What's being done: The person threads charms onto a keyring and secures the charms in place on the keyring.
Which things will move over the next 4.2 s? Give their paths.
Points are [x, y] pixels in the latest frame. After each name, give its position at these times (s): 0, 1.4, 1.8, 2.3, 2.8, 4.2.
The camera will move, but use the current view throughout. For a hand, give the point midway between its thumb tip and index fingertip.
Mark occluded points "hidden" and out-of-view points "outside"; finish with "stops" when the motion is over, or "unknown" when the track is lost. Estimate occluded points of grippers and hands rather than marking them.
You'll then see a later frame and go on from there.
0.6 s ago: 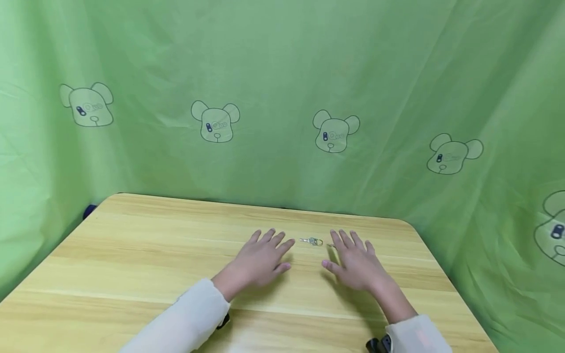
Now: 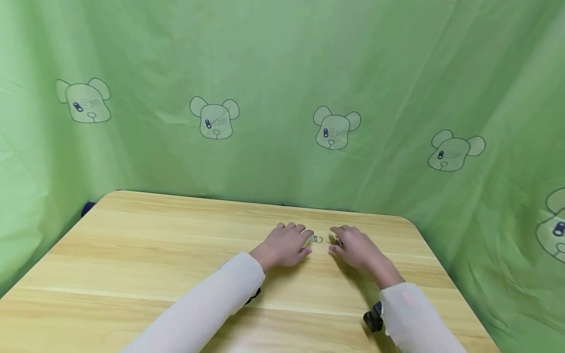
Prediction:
metal keyring with key: [315, 238] hidden hidden [311, 239] [304, 235] [283, 232]
small red charm with clasp: [337, 241] hidden hidden [339, 228] [334, 220] hidden
left hand: [325, 239] [329, 242] [325, 239] [330, 235] [323, 228] [301, 223]
right hand: [343, 236] [345, 240] [344, 238] [342, 226] [337, 219] [308, 222]

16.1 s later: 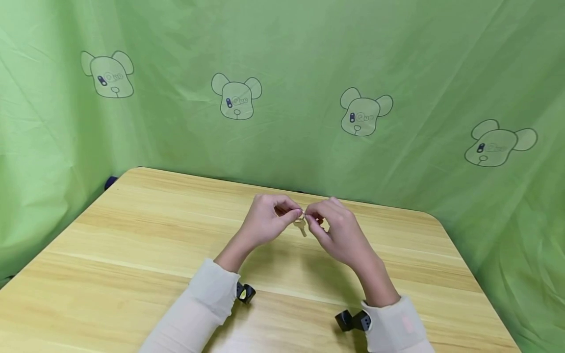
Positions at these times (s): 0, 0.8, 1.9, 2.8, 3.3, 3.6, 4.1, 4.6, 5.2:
metal keyring with key: [301, 225] [301, 222] [296, 223] [295, 218] [292, 221] [286, 230] [276, 248] [289, 253] [292, 252]
small red charm with clasp: [320, 221] [319, 221] [320, 222] [319, 222] [319, 223] [310, 231] [295, 247] [306, 251] [309, 251]
left hand: [314, 212] [313, 210] [313, 214] [309, 211] [306, 214] [300, 224] [289, 242] [302, 248] [301, 249]
right hand: [321, 216] [320, 217] [321, 217] [320, 218] [319, 221] [311, 232] [303, 250] [314, 255] [316, 256]

